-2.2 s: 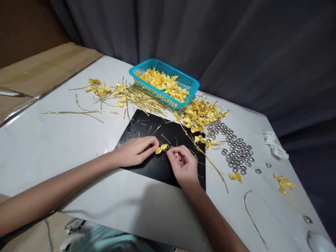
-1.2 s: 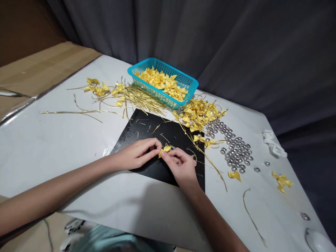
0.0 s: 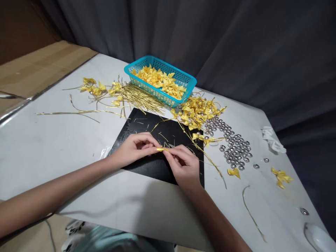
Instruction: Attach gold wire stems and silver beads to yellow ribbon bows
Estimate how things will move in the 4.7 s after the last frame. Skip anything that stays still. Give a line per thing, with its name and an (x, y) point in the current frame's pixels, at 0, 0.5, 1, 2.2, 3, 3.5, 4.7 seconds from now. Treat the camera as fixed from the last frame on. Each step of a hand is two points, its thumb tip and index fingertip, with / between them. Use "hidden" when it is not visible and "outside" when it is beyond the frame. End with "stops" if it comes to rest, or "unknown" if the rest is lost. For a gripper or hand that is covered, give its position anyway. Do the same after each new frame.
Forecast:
yellow ribbon bow: (162, 149) (161, 151) (161, 153) (159, 152) (165, 158) (163, 157) (160, 149)
left hand: (160, 149)/(159, 150) (161, 156)/(159, 149) (159, 158)/(163, 144) (163, 147)/(158, 149) (164, 158)/(168, 156) (164, 158)/(168, 154) (162, 149)/(167, 146)
right hand: (166, 152)/(161, 150) (169, 152)/(166, 151) (164, 149)/(162, 150) (164, 148)/(164, 151) (168, 148)/(166, 151) (168, 150)/(165, 153) (176, 153)/(174, 144)

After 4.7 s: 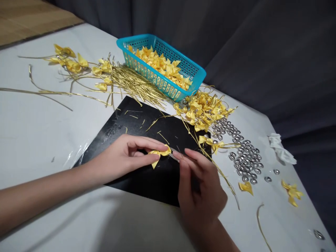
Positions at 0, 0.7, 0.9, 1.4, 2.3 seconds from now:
yellow ribbon bow: (159, 155) (161, 162) (161, 162) (160, 162) (158, 169)
gold thread with needle: (174, 157) (168, 163) (168, 163) (167, 163) (165, 151)
left hand: (162, 157)/(169, 152) (161, 167)/(169, 158) (161, 166)/(168, 159) (162, 165)/(168, 159) (159, 168)/(169, 167)
right hand: (184, 164)/(183, 151) (177, 170)/(168, 165) (177, 169)/(170, 166) (176, 171)/(169, 165) (165, 176)/(159, 177)

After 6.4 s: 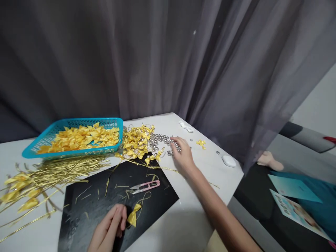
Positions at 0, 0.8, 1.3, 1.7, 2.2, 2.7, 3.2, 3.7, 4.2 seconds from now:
yellow ribbon bow: (134, 214) (132, 216) (128, 218) (126, 220) (127, 219) (126, 222) (125, 223) (129, 216) (124, 214)
silver bead: hidden hidden (127, 191) (124, 196) (122, 199) (118, 206) (121, 207) (124, 208) (127, 209)
gold thread with needle: (145, 197) (144, 197) (123, 203) (120, 207) (120, 207) (121, 203) (122, 197) (124, 191) (140, 183)
left hand: (124, 209)/(124, 227) (124, 207)/(128, 215) (117, 212)/(118, 232) (117, 211)/(116, 232) (118, 211)/(116, 233) (116, 210)/(122, 223) (115, 212)/(121, 223) (118, 211)/(126, 218) (125, 212)/(129, 211)
right hand: (170, 144)/(166, 141) (165, 140)/(162, 140) (129, 189)/(125, 187) (124, 195)/(121, 192) (123, 201)/(120, 196) (116, 207)/(113, 203) (113, 207)/(108, 208) (139, 158)/(143, 164) (168, 137)/(170, 141)

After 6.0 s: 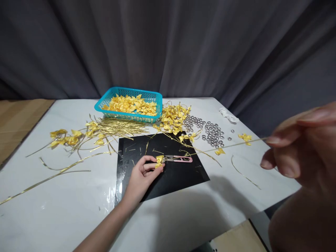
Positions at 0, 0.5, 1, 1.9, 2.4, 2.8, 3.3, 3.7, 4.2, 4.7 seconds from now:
yellow ribbon bow: (160, 161) (160, 160) (170, 171) (174, 171) (166, 165) (162, 160) stops
silver bead: (164, 160) (161, 167) (168, 175) hidden hidden (162, 167) stops
gold thread with needle: hidden hidden (184, 167) (184, 167) (183, 167) (167, 168) stops
left hand: (165, 166)/(154, 161) (160, 165)/(160, 164) (161, 167)/(161, 156) (171, 171)/(173, 169) (164, 169)/(165, 165) (162, 164)/(162, 166) stops

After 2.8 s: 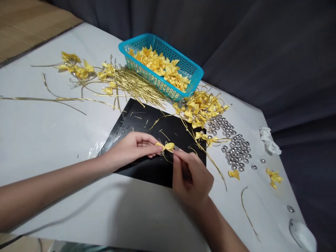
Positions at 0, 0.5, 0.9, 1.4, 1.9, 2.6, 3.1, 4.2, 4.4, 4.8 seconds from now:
right hand: (176, 157)/(171, 153) (177, 159)/(170, 154) (177, 161)/(171, 157) (177, 160)/(171, 155) (177, 160)/(171, 157) (175, 162)/(170, 158) (176, 161)/(171, 159) (169, 166)/(166, 165) (168, 168)/(166, 166) (169, 168)/(166, 168)

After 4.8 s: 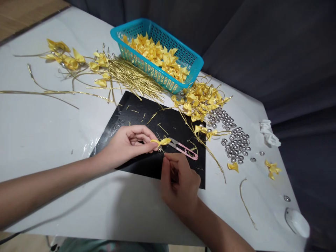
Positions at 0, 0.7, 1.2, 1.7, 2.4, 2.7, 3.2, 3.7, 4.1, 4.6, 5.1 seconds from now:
yellow ribbon bow: (162, 142) (161, 144) (161, 143) (161, 143) (161, 142) (162, 142) (162, 142) (162, 143) (162, 142) (166, 150) (165, 151)
left hand: (159, 145)/(156, 145) (159, 147)/(157, 147) (159, 146)/(157, 146) (159, 147)/(157, 147) (158, 146)/(156, 146) (159, 146)/(158, 147) (159, 146)/(157, 146) (159, 146)/(158, 146) (161, 146)/(159, 146) (155, 156)/(157, 158) (160, 155)/(157, 155)

